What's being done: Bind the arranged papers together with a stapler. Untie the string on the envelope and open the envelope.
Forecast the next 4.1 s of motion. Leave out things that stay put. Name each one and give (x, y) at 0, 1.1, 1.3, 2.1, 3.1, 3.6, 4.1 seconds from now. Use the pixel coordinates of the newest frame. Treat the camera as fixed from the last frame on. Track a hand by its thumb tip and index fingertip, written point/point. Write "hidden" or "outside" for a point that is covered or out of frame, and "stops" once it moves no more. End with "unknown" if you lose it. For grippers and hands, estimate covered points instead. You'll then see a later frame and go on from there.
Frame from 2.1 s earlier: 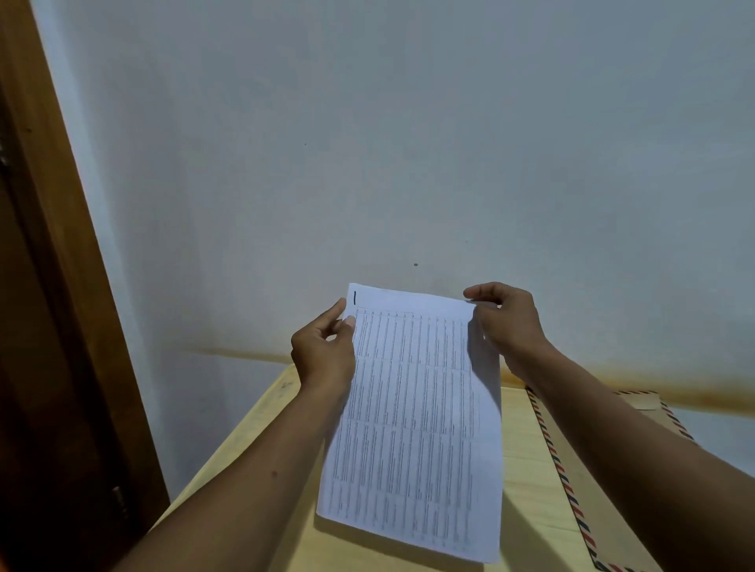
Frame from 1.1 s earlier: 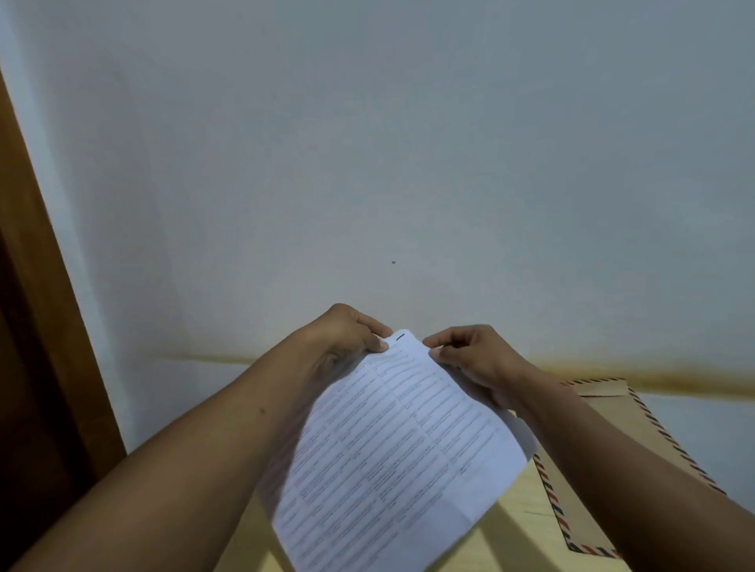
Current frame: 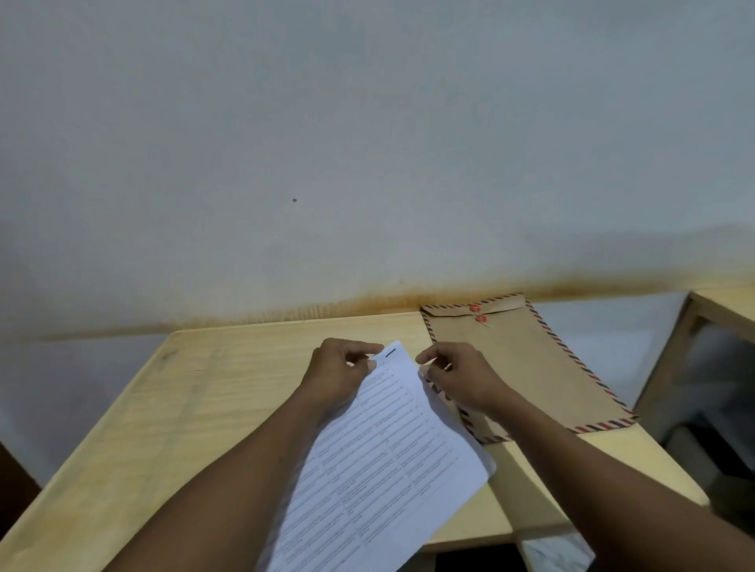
stack of printed white papers: (372, 462) (418, 475) (417, 468) (391, 458) (290, 423) (295, 419) (295, 419)
small light blue stapler: hidden (500, 341) (477, 336) (425, 337) (318, 342) stops
left hand: (371, 360)/(382, 347) (424, 355)/(436, 340) (417, 352)/(428, 336) (390, 352)/(398, 336) (230, 383)/(238, 367) (244, 369)/(247, 357) (425, 364)/(421, 343)
right hand: (427, 368)/(420, 366) (498, 335)/(491, 338) (474, 330)/(467, 329) (420, 330)/(418, 334) (321, 345)/(315, 335) (351, 330)/(351, 318) (477, 386)/(479, 375)

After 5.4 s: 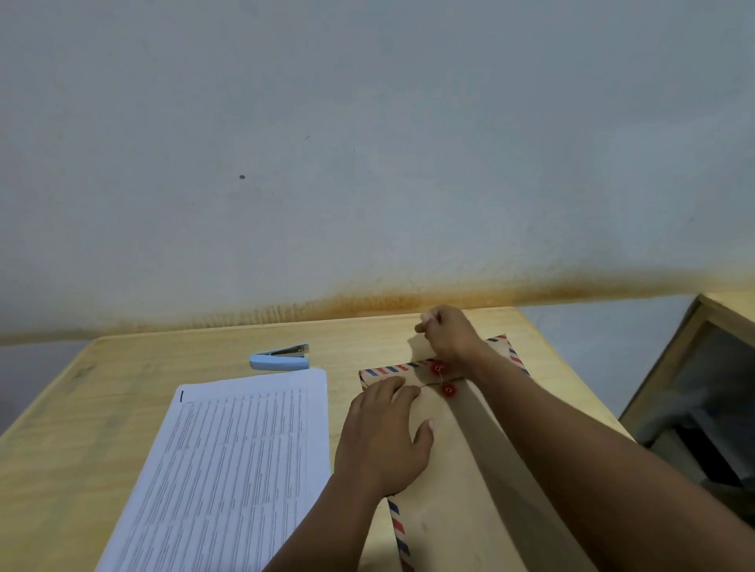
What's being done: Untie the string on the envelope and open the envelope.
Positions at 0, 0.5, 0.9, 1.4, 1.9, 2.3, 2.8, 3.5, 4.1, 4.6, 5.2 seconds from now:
brown string-tie envelope with striped border: (484, 472) (484, 472) (484, 472) (484, 472) (484, 472) (484, 472) (484, 472) (489, 472) (344, 433) (96, 440) outside
left hand: (430, 415)/(418, 380) (430, 414)/(418, 382) (428, 416)/(416, 381) (429, 413)/(417, 380) (429, 414)/(417, 382) (429, 414)/(418, 381) (430, 420)/(417, 388) (406, 383)/(401, 363) (280, 241)/(289, 232) (176, 322)/(152, 269) (140, 440)/(136, 396)
right hand: (426, 315)/(420, 326) (465, 381)/(471, 389) (410, 338)/(415, 351) (457, 378)/(461, 378) (427, 330)/(420, 337) (509, 359)/(512, 370) (414, 366)/(417, 380) (446, 354)/(448, 328) (396, 235)/(399, 246) (225, 309)/(206, 321) (175, 402)/(154, 405)

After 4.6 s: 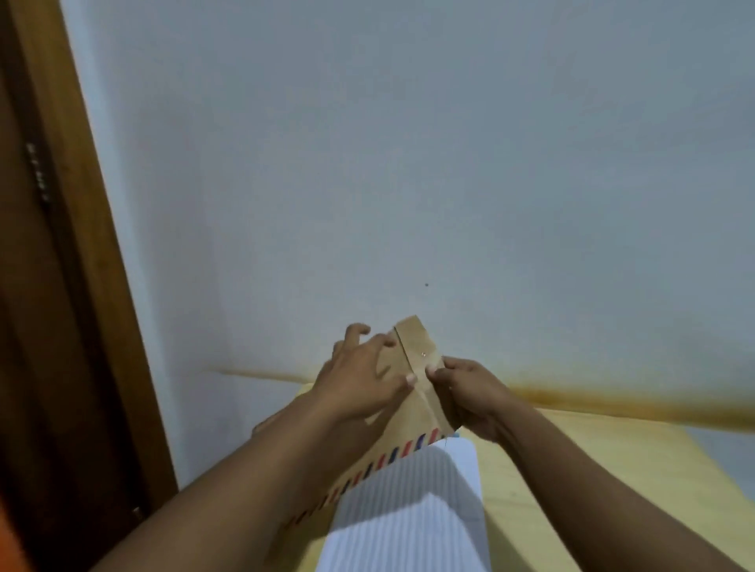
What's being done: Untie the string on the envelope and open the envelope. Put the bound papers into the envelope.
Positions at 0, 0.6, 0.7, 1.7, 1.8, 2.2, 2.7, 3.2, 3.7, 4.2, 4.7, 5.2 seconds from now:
stack of printed white papers: (413, 513) (413, 513) (413, 513) (413, 513) (413, 513) (377, 540) (372, 538) (397, 509) (483, 417) (462, 366) (446, 447) (439, 430)
brown string-tie envelope with striped border: (348, 442) (268, 475) (271, 464) (274, 451) (273, 449) (274, 449) (274, 450) (271, 451) (283, 443) stops
left hand: (412, 375)/(393, 342) (366, 452)/(362, 423) (350, 450)/(359, 427) (342, 480)/(318, 475) (342, 484)/(320, 476) (342, 489)/(321, 481) (338, 493)/(318, 480) (338, 483)/(319, 474) (354, 475)/(338, 453) (359, 468)/(341, 444) (350, 463)/(332, 444) (350, 482)/(342, 443)
right hand: (429, 373)/(415, 379) (382, 434)/(368, 432) (382, 439)/(368, 441) (430, 449)/(432, 451) (426, 470)/(432, 453) (420, 480)/(435, 460) (419, 482)/(433, 472) (465, 436)/(427, 421) (531, 354)/(499, 345) (505, 310)/(480, 293) (513, 406)/(497, 394) (505, 403)/(493, 393)

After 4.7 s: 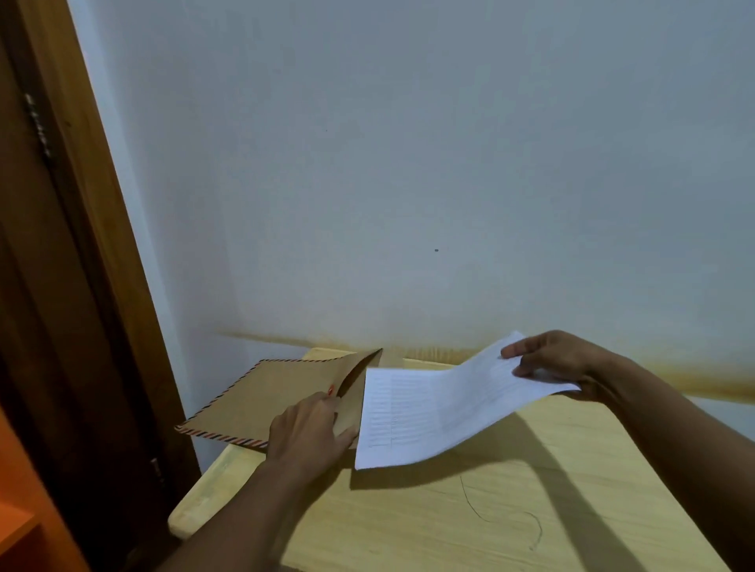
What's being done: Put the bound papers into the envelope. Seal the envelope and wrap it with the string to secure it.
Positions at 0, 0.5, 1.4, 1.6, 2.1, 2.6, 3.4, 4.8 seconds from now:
stack of printed white papers: (454, 401) (444, 385) (402, 397) (392, 404) (388, 409) (382, 403) hidden hidden
brown string-tie envelope with striped border: (289, 401) (295, 400) (293, 403) (299, 401) (333, 395) (329, 397) (344, 432) (364, 431)
left hand: (357, 421)/(339, 403) (357, 439)/(349, 403) (377, 450)/(359, 411) (379, 451)/(363, 409) (405, 454)/(388, 405) (395, 447)/(375, 408) (385, 490)/(366, 505) (401, 502)/(362, 447)
right hand: (520, 372)/(505, 359) (513, 368)/(501, 359) (458, 389)/(452, 370) (428, 398)/(413, 382) (407, 407)/(401, 401) (443, 379)/(443, 392) (415, 429)/(416, 436) (379, 470)/(385, 468)

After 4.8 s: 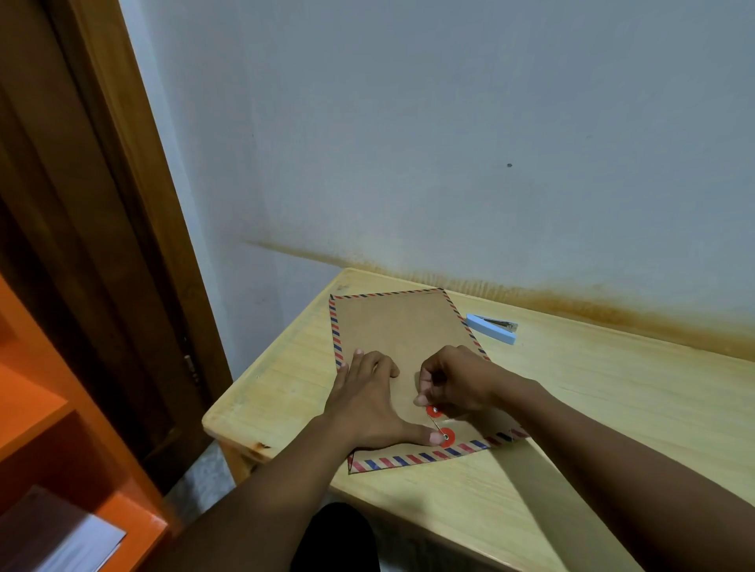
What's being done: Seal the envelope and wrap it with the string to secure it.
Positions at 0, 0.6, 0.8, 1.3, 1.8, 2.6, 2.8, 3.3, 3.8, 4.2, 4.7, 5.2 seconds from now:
left hand: (442, 435)/(400, 375) (445, 428)/(400, 372) (446, 427)/(400, 372) (433, 448)/(397, 368) (433, 451)/(399, 367) (443, 428)/(397, 368) (443, 426)/(398, 369) (423, 436)/(397, 367) (426, 436)/(398, 369) (450, 425)/(398, 367) (450, 424)/(398, 370) (427, 441)/(395, 368)
right hand: (417, 400)/(424, 399) (471, 405)/(469, 406) (468, 435)/(464, 429) (442, 433)/(438, 435) (422, 391)/(422, 393) (476, 420)/(475, 419) (470, 453)/(464, 441) (439, 431)/(434, 426) (423, 396)/(421, 400) (439, 381)/(444, 382) (471, 433)/(473, 427) (435, 435)/(428, 420)

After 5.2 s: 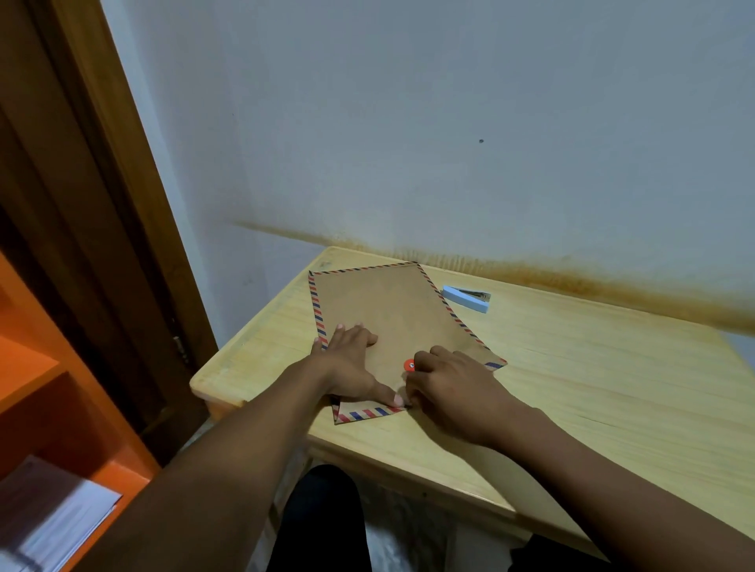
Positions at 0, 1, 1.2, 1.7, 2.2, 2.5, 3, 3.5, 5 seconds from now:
small light blue stapler: (466, 298) (466, 298) (466, 298) (466, 298) (466, 298) (466, 298) hidden hidden (457, 322)
brown string-tie envelope with striped border: (382, 328) (382, 328) (382, 328) (382, 328) (382, 313) (400, 266) (480, 227) (577, 296) (537, 371)
left hand: (401, 399)/(373, 336) (422, 382)/(376, 337) (421, 381)/(376, 337) (422, 396)/(403, 357) (365, 369)/(375, 364) (340, 259)/(342, 236) (420, 85)/(424, 63) (523, 176)/(524, 156) (461, 340)/(462, 338)
right hand: (407, 389)/(401, 378) (406, 353)/(410, 354) (416, 349)/(421, 356) (481, 398)/(464, 391) (469, 361)/(461, 354) (498, 253)/(493, 246) (651, 126)/(659, 121) (705, 208)/(688, 207) (526, 341)/(534, 329)

